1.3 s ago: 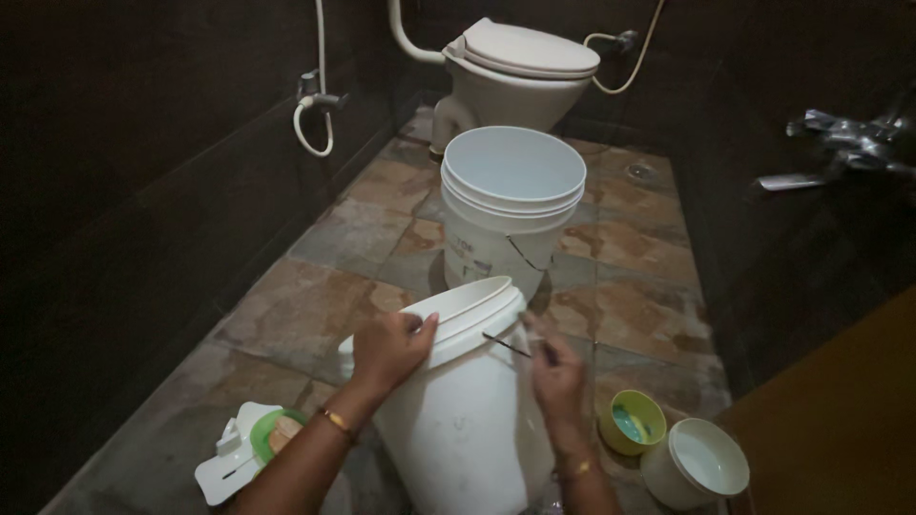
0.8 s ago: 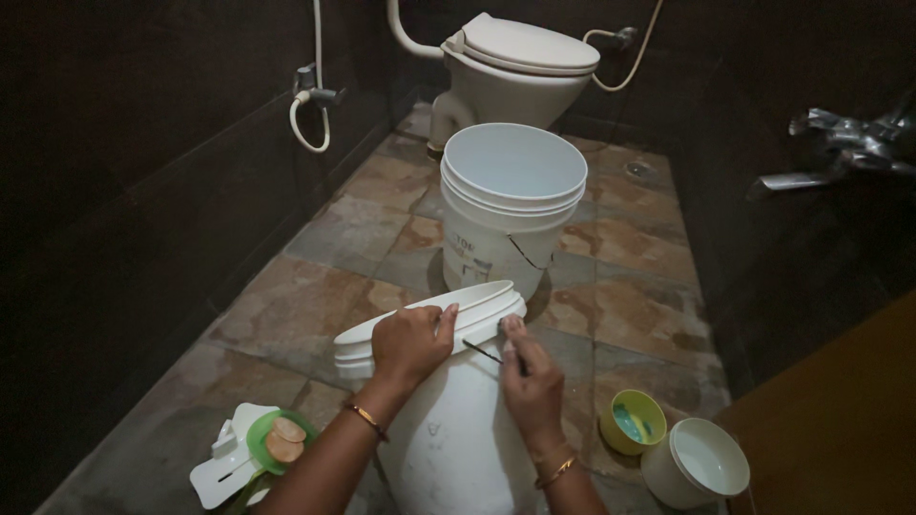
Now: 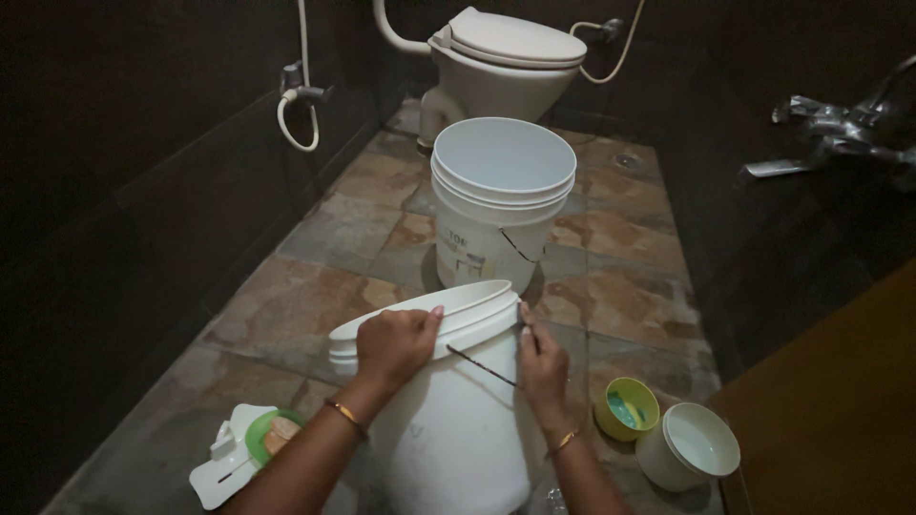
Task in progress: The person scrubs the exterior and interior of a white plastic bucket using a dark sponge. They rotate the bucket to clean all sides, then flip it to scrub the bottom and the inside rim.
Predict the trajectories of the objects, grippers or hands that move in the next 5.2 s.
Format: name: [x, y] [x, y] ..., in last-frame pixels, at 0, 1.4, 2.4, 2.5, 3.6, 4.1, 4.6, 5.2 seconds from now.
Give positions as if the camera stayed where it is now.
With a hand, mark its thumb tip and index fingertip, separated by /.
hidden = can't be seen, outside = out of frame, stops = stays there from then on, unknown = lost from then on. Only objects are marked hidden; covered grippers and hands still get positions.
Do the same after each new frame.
white plastic bucket: [444, 401] [458, 385] [457, 387] [456, 386] [435, 408] [450, 387] [431, 391] [428, 389]
dark scrubbing sponge: [521, 316] [469, 356] [472, 347] [448, 374] [454, 368] [464, 357] [473, 345] [488, 336]
left hand: [441, 309]/[429, 328] [462, 297]/[451, 331] [458, 299]/[446, 318] [459, 297]/[450, 318] [453, 307]/[442, 328] [459, 299]/[446, 318] [454, 304]/[434, 322] [444, 307]/[425, 328]
right hand: [524, 328]/[522, 299] [486, 362]/[481, 317] [479, 342]/[486, 304] [462, 373]/[466, 328] [472, 369]/[473, 330] [474, 374]/[460, 334] [492, 351]/[479, 310] [495, 339]/[489, 298]

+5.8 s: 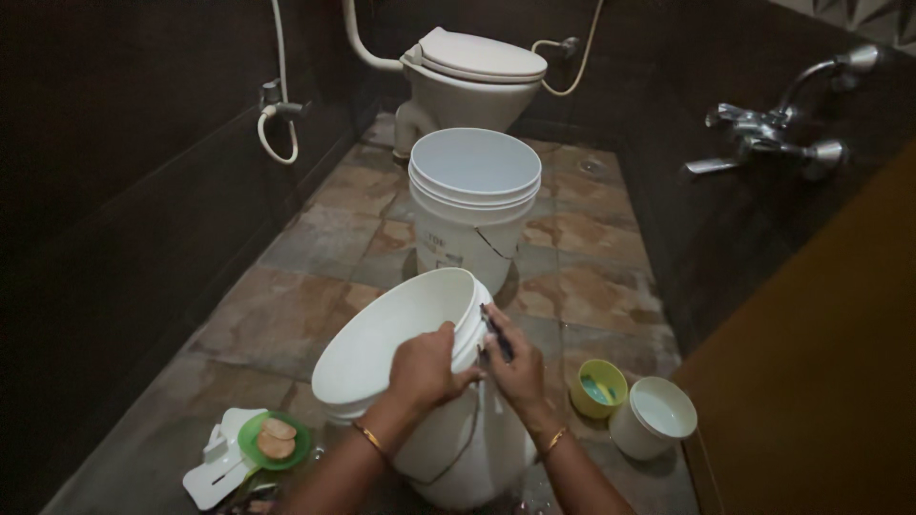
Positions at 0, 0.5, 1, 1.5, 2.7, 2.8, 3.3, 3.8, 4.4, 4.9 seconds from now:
white plastic bucket: [422, 383] [398, 358] [393, 358] [394, 358] [395, 361] [391, 355] [383, 354] stops
dark scrubbing sponge: [497, 336] [504, 377] [502, 382] [499, 377] [495, 328] [495, 336] [492, 364] [481, 404] [486, 382] [492, 338]
left hand: [481, 378]/[449, 344] [472, 397]/[462, 384] [479, 402]/[468, 364] [477, 401]/[470, 340] [465, 417]/[475, 351] [439, 424]/[465, 365] [458, 407]/[464, 337] [455, 405]/[464, 336] [452, 386]/[467, 333] [446, 388]/[474, 340]
right hand: [488, 338]/[491, 307] [516, 364]/[503, 355] [508, 374]/[505, 368] [486, 374]/[488, 377] [485, 327]/[487, 329] [487, 336]/[489, 339] [481, 358]/[486, 364] [467, 392]/[475, 397] [472, 377]/[478, 377] [479, 332]/[484, 337]

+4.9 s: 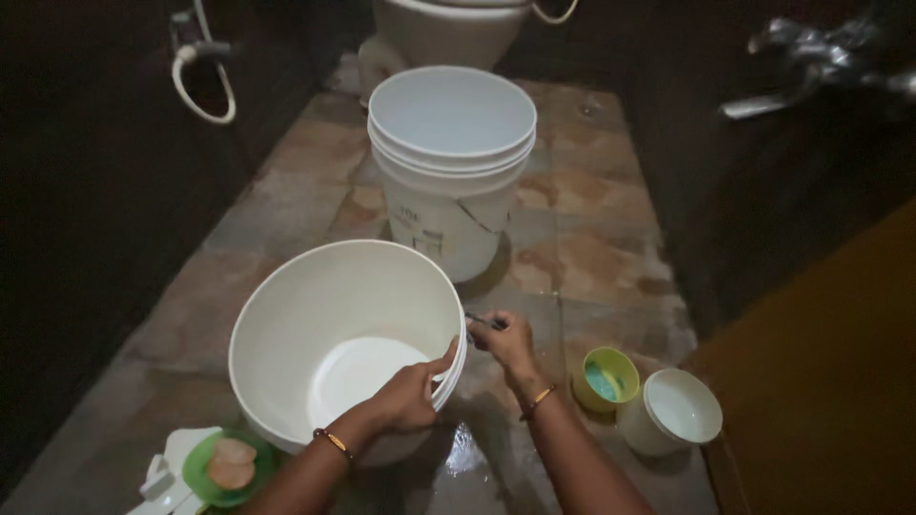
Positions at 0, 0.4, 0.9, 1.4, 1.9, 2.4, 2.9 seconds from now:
white plastic bucket: [349, 351] [358, 333] [353, 335] [348, 331] [348, 329] [358, 330] [367, 345]
dark scrubbing sponge: [484, 325] [465, 385] [480, 308] [479, 342] [466, 382] [482, 299] [496, 360]
left hand: [429, 392]/[461, 334] [416, 420]/[437, 337] [426, 394]/[452, 314] [424, 394]/[450, 312] [424, 389]/[449, 309] [402, 414]/[449, 338] [447, 407]/[463, 321]
right hand: [468, 319]/[474, 324] [447, 377]/[458, 379] [464, 306]/[472, 316] [467, 338]/[471, 342] [453, 371]/[462, 374] [472, 300]/[478, 304] [483, 355]/[494, 353]

